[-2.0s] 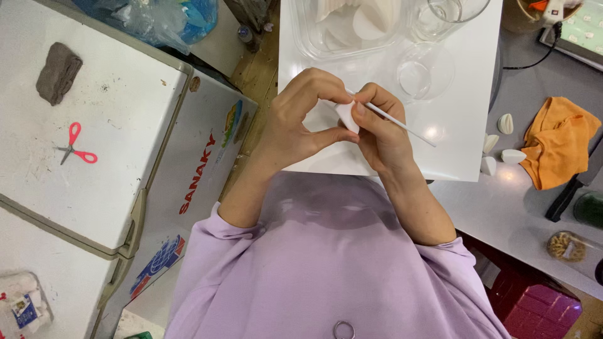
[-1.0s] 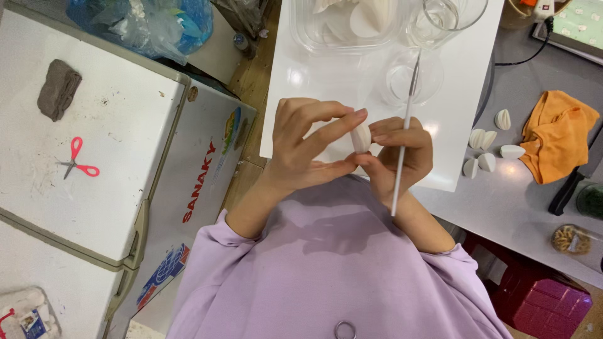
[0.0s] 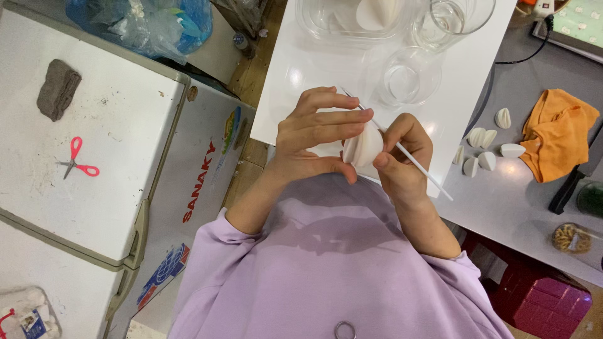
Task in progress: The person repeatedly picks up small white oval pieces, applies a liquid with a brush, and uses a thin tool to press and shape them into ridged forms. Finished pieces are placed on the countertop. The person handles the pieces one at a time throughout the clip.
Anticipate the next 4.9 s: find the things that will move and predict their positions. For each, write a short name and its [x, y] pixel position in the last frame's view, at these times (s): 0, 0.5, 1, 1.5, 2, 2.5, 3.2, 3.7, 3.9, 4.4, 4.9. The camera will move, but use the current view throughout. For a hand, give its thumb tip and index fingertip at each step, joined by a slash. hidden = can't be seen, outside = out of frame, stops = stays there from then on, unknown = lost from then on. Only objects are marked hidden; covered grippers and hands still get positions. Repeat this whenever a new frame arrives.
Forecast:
thin white paintbrush: [398, 145] [393, 148] [392, 144] [389, 135] [374, 145] [372, 150] [369, 160] [372, 155] [376, 152] [390, 135] [385, 132]
ridged white paper piece: [363, 146] [358, 145] [359, 144] [355, 135] [334, 144] [334, 145] [337, 150] [336, 145] [336, 142] [359, 133] [360, 128]
left hand: [358, 182]/[364, 131] [355, 148]/[357, 129] [341, 143]/[357, 135] [336, 129]/[357, 124] [329, 154]/[352, 101] [328, 158]/[351, 98] [331, 157]/[346, 108] [338, 154]/[354, 104] [342, 155]/[352, 107] [354, 162]/[354, 117] [351, 141]/[361, 118]
right hand: [379, 154]/[390, 150] [365, 157]/[381, 148] [377, 157]/[386, 146] [367, 143]/[383, 136] [342, 153]/[360, 147] [340, 157]/[357, 151] [334, 162]/[350, 159] [337, 156]/[358, 154] [343, 152]/[362, 149] [381, 141]/[386, 137] [381, 134]/[382, 134]

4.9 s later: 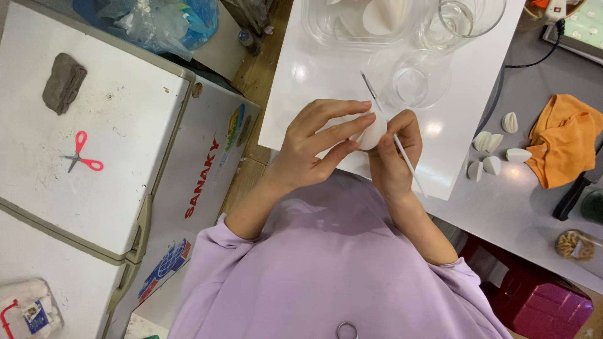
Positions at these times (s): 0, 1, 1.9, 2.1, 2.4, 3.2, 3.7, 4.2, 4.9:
thin white paintbrush: [394, 135] [394, 143] [464, 179] [571, 168] [492, 201] [559, 169] [602, 149] [519, 161] [478, 146]
ridged white paper piece: [369, 130] [365, 143] [443, 156] [572, 139] [489, 185] [474, 192] stops
orange cloth: [563, 139] [563, 139] [563, 139] [563, 139] [563, 139] [585, 146] [598, 124] [602, 141] [602, 141]
left hand: [359, 143]/[370, 120] [361, 172]/[366, 128] [346, 195]/[364, 120] [344, 180]/[355, 124] [348, 168]/[352, 119] [340, 161]/[342, 120] [343, 161]/[349, 126] [359, 45]/[362, 29] [358, 30]/[378, 11]
right hand: [390, 136]/[390, 136] [381, 156]/[390, 145] [423, 178]/[451, 161] [539, 146]/[566, 160] [483, 179]/[495, 192] [567, 151]/[573, 154] [599, 131]/[598, 124] [462, 144]/[488, 132] [424, 136]/[448, 119]

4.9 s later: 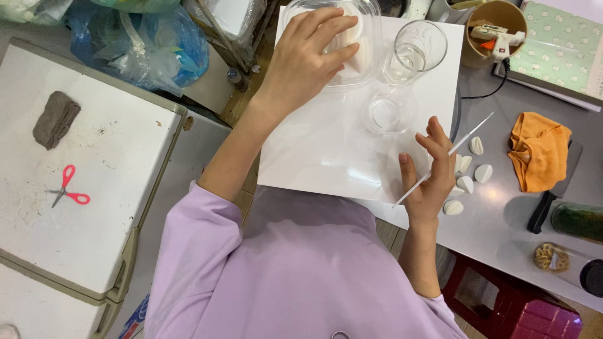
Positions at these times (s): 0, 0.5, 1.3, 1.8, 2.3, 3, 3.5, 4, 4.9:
thin white paintbrush: [445, 158] [441, 161] [403, 157] [401, 157] [410, 154] [428, 156] [437, 164] [443, 169] [457, 179]
folded white paper circle: hidden hidden [358, 158] [365, 168] [377, 153] [362, 159] [351, 162] [334, 158] [353, 166]
left hand: [336, 64]/[351, 49] [334, 64]/[327, 57] [357, 146]/[371, 118] [351, 155]/[360, 144] [361, 172]/[367, 168] [358, 180]/[347, 148] [338, 173]/[344, 154] [315, 163]/[327, 154] [326, 162]/[345, 162]
right hand: [399, 151]/[417, 136] [397, 153]/[414, 139] [364, 165]/[372, 155] [389, 167]/[380, 162] [384, 165]/[386, 145] [380, 166]/[391, 152] [420, 168]/[398, 144] unknown

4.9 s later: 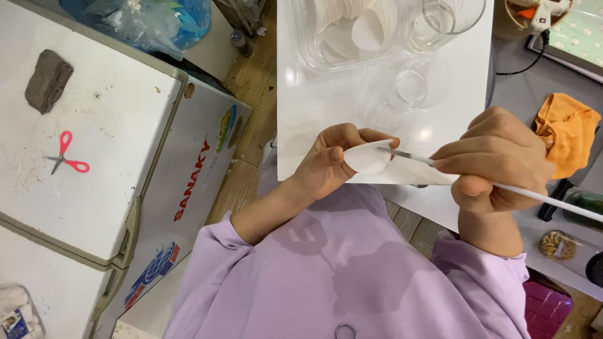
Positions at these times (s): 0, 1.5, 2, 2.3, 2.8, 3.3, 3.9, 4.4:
thin white paintbrush: [495, 184] [471, 182] [414, 168] [422, 164] [417, 163] stops
folded white paper circle: [368, 156] hidden [389, 187] [385, 172] [382, 163] stops
left hand: [339, 151]/[359, 151] [347, 129]/[391, 110] [380, 191]/[399, 191] [365, 179]/[383, 137] [337, 28]/[341, 27] [333, 55]/[339, 45] [328, 51]/[326, 52] [339, 41]/[336, 49]
right hand: [452, 186]/[439, 157] [424, 184]/[417, 157] [417, 203]/[397, 171] [397, 175]/[398, 173] [390, 166]/[394, 163] stops

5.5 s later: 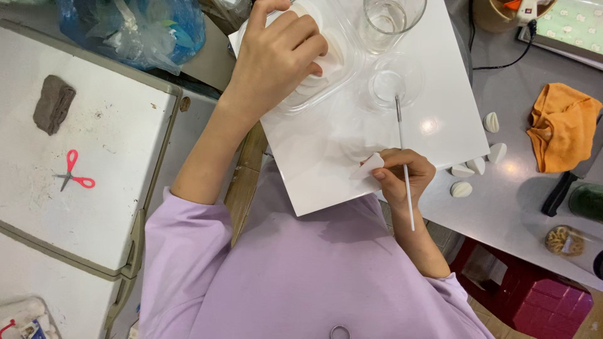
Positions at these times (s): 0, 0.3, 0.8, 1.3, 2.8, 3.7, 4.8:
thin white paintbrush: [405, 163] [405, 163] [404, 163] [404, 162] [405, 148] [378, 141] [371, 155]
folded white paper circle: [367, 166] [367, 166] [367, 166] [368, 165] [353, 143] [319, 153] [324, 160]
folded white paper circle: hidden hidden hidden [318, 66] [342, 144] [319, 153] [326, 159]
left hand: [314, 69]/[310, 54] [314, 69]/[311, 53] [314, 70]/[311, 54] [310, 61]/[303, 57] [338, 150]/[332, 140] [331, 154]/[314, 140] [305, 98]/[312, 66]
right hand: [377, 169]/[383, 166] [377, 169]/[383, 166] [376, 170]/[382, 167] [376, 169]/[383, 165] [352, 144]/[366, 143] [330, 151]/[344, 145] [341, 155]/[344, 149]

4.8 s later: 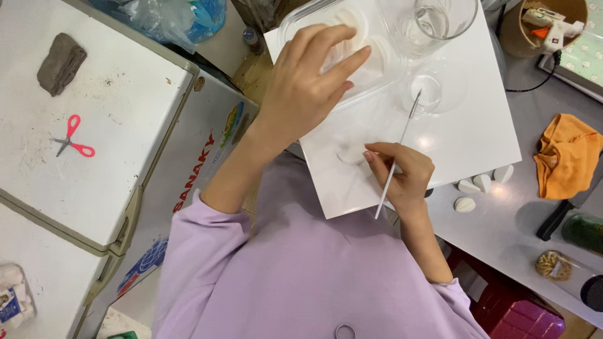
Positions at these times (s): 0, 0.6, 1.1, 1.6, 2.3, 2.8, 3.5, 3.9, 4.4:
thin white paintbrush: [398, 154] [390, 159] [417, 157] [424, 151] [413, 155] [411, 155] [403, 148] [425, 157] [440, 159]
folded white paper circle: [352, 153] [352, 149] [340, 117] stops
folded white paper circle: hidden hidden [382, 90] [389, 146] [366, 148] [365, 146] [362, 144] [377, 163] [399, 152]
folded white paper circle: hidden hidden hidden hidden hidden [386, 59] [373, 136] [385, 154] [394, 154]
left hand: [344, 87]/[361, 53] [357, 52]/[362, 47] [378, 84]/[374, 72] [393, 132]/[424, 117] [361, 60]/[380, 43] [368, 60]/[366, 55] [375, 134]/[386, 112] [366, 151]/[386, 139] [386, 182]/[390, 172]
right hand: [366, 150]/[371, 145] [360, 155]/[363, 152] [380, 155]/[388, 144] [393, 151]/[396, 148] [379, 146]/[386, 144] [379, 144]/[383, 142] [373, 148]/[377, 146] [406, 161]/[395, 156] [416, 172]/[418, 146]

